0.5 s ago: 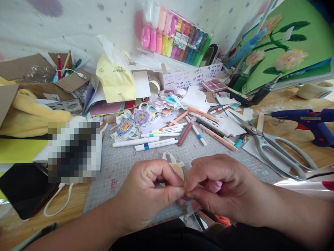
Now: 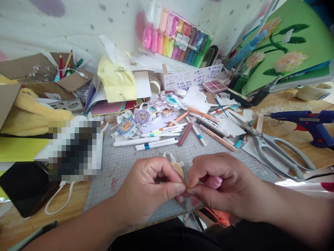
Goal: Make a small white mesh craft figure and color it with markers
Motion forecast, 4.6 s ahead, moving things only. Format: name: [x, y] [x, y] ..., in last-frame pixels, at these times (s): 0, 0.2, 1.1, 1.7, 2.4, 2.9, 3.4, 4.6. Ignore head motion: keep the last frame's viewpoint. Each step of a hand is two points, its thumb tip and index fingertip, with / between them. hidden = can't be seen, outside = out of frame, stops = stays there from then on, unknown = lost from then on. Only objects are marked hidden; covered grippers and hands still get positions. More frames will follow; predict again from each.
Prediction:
pink pen-shaped craft tool with translucent cap: [202, 195] [206, 193] [202, 197] [201, 206] [201, 207] [216, 203] [249, 163] [248, 164]
left hand: [186, 188]/[180, 190] [181, 175]/[176, 179] [184, 183]/[187, 182] [186, 184]/[193, 190] [176, 180]/[183, 190] [187, 205]/[188, 211] outside [162, 155]/[164, 160]
right hand: [189, 190]/[196, 195] [192, 176]/[200, 176] [188, 185]/[198, 181] [184, 196]/[199, 186] [182, 196]/[197, 185] [197, 182]/[210, 179] [236, 161]/[239, 157] [228, 173]/[239, 175]

